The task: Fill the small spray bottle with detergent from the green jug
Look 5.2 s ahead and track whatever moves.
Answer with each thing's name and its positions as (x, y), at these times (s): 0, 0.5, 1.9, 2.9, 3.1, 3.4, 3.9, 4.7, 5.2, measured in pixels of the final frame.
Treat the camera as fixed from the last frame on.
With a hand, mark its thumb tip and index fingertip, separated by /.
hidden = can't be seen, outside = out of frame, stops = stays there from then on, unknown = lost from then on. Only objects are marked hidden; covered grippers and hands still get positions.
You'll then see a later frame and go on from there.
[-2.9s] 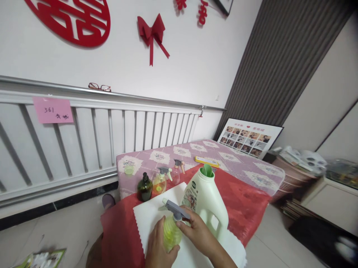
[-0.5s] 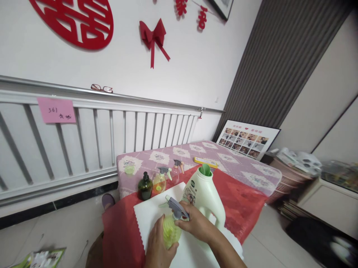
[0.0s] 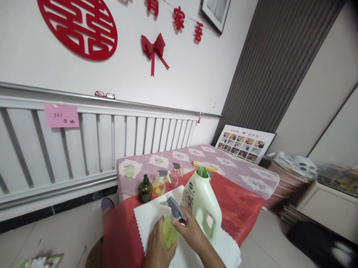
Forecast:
yellow-green small bottle: (169, 233) (169, 232) (170, 232) (169, 231) (169, 231) (168, 232) (170, 235) (173, 241) (173, 238)
right hand: (172, 219)/(172, 216) (173, 219)/(171, 208) (174, 218)/(171, 212) (174, 218)/(171, 213) (173, 217)/(170, 211) (171, 218)/(169, 214) (170, 218)/(172, 217) (172, 223)/(175, 221) (172, 224)/(173, 218)

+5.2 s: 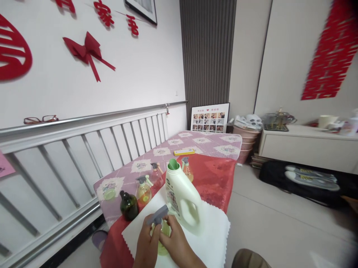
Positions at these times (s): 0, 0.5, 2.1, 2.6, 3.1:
right hand: (158, 229)/(159, 222) (162, 228)/(159, 217) (161, 225)/(151, 217) (158, 227)/(159, 219) (155, 227)/(162, 220)

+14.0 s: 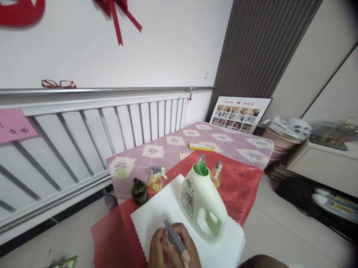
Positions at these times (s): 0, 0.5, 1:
grey spray head with pink trigger: (176, 239) (177, 235) (172, 231)
right hand: (169, 241)/(170, 239) (165, 241)/(168, 232) (169, 241)/(165, 232)

